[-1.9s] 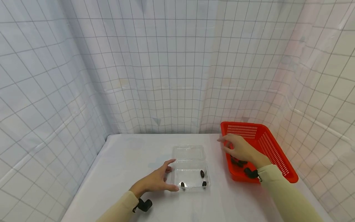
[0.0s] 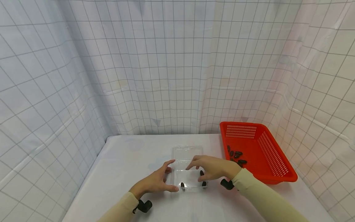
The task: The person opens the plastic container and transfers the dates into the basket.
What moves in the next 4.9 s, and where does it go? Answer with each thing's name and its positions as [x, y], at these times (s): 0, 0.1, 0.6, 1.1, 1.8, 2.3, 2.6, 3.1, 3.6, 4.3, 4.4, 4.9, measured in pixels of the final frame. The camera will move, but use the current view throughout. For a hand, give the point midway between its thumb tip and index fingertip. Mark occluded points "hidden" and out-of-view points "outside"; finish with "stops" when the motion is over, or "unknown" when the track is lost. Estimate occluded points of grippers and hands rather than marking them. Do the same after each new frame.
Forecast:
dark brown date: [182, 184] [182, 184] [182, 184] [183, 184] [186, 181] [188, 181] [190, 177] [196, 170] [204, 162] [220, 155] [222, 155] [232, 156]
right hand: [186, 176] [185, 177] [180, 184] [180, 186] [180, 184] [183, 182] [184, 178] [190, 171] [199, 164] [215, 158] [217, 157] [226, 155]

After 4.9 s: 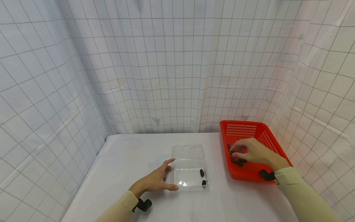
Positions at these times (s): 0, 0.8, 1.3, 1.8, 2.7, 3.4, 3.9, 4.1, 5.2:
dark brown date: [202, 173] [202, 173] [202, 173] [202, 173] [202, 173] [191, 180] [188, 178] [188, 176] [191, 170]
right hand: [226, 154] [229, 155] [223, 156] [210, 162] [193, 174] [184, 177] [181, 181] [182, 179] [183, 173]

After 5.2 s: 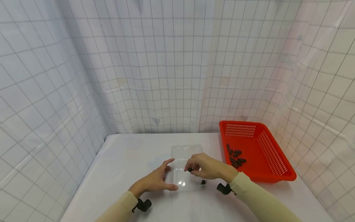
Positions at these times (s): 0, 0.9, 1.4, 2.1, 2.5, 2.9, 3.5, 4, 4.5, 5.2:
dark brown date: [190, 170] [205, 161] [217, 157] [231, 153] [236, 154] hidden hidden hidden hidden hidden
right hand: [183, 173] [197, 163] [208, 159] [224, 154] [231, 155] [233, 155] [228, 157] [216, 161] [200, 170] [195, 183]

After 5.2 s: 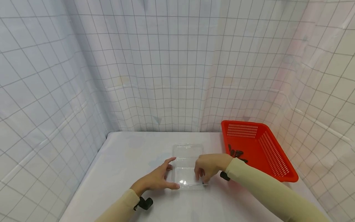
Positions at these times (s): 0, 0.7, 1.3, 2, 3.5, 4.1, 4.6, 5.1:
dark brown date: [205, 182] hidden hidden [192, 176] [205, 155] [218, 146] [230, 142] [237, 141]
right hand: [195, 182] [196, 185] [193, 183] [187, 178] [198, 157] [212, 147] [223, 143] [231, 143]

